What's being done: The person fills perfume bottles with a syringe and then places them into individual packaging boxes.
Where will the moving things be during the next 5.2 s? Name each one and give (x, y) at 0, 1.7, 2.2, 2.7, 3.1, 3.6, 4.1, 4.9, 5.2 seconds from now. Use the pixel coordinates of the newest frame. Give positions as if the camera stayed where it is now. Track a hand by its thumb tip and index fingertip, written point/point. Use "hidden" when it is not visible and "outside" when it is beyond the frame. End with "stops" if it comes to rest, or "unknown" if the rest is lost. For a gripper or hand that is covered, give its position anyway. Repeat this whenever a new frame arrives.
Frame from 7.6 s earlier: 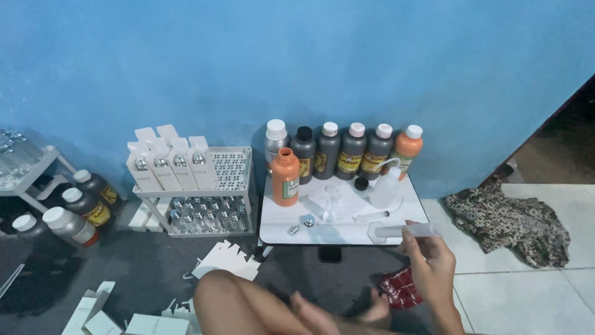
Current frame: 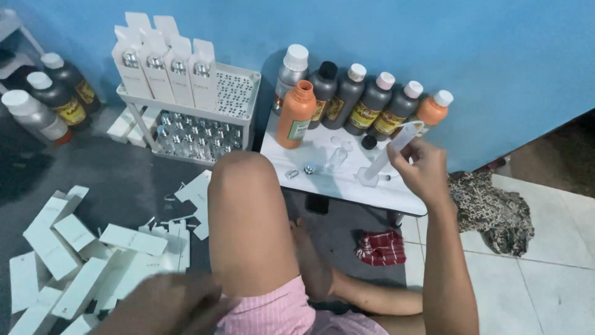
translucent plastic graduated cylinder: (387, 155) (408, 188) (406, 187) (396, 185) (394, 184) (379, 181) (394, 194) (397, 190) (401, 190)
right hand: (389, 149)/(399, 162) (410, 185)/(420, 201) (409, 182)/(417, 196) (398, 184)/(407, 192) (393, 177)/(402, 188) (381, 181)/(387, 191) (387, 183)/(395, 192) (390, 186)/(397, 194) (391, 186)/(402, 193)

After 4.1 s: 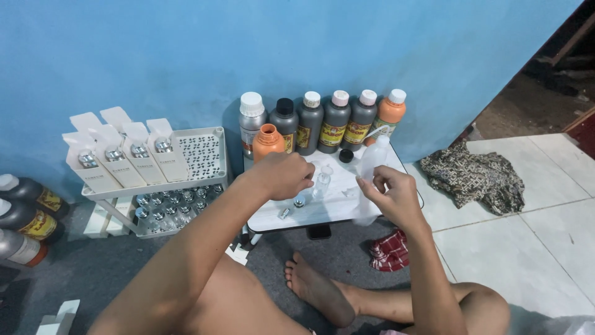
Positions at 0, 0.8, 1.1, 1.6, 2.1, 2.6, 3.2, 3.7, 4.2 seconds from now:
translucent plastic graduated cylinder: (369, 189) (372, 183) (375, 182) (372, 177) (362, 195) (372, 180) (366, 202) (369, 188) (362, 188)
left hand: (309, 182)/(302, 181) (306, 181)/(300, 180) (305, 181)/(300, 179) (299, 181)/(295, 180) (284, 178)/(280, 178) (292, 179)/(285, 179) (297, 185)/(290, 186) (359, 175)/(355, 170) (312, 174)/(312, 174)
right hand: (360, 179)/(370, 186) (364, 181)/(373, 188) (365, 181)/(377, 185) (368, 175)/(376, 182) (367, 179)/(374, 188) (363, 176)/(373, 183) (362, 187)/(374, 200) (373, 179)/(379, 182) (364, 183)/(372, 194)

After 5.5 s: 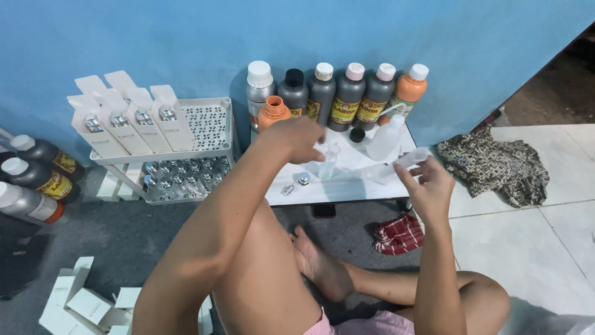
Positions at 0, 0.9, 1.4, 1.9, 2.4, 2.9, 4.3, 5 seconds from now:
translucent plastic graduated cylinder: (398, 167) (386, 181) (382, 165) (377, 169) (384, 154) (380, 164) (380, 172) (376, 173)
left hand: (323, 158)/(320, 145) (307, 159)/(305, 148) (306, 157)/(306, 147) (305, 157)/(304, 148) stops
right hand: (393, 168)/(405, 161) (394, 162)/(401, 159) (387, 163)/(393, 159) (383, 156)/(389, 153) (384, 150)/(390, 148) (385, 151)/(392, 153) stops

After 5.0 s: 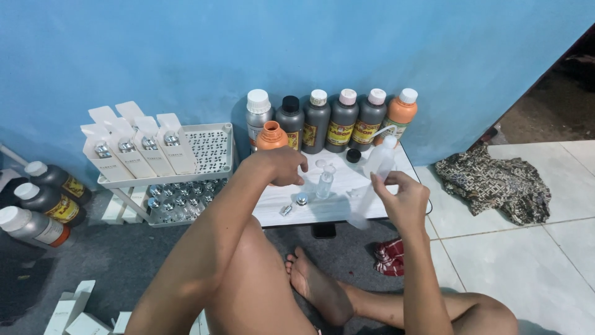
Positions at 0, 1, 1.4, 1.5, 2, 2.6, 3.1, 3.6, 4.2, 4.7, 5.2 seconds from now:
translucent plastic graduated cylinder: (371, 193) (369, 194) (373, 193) (379, 179) (373, 185) (373, 179) (378, 194) (385, 178) (379, 195) (386, 174) (376, 173)

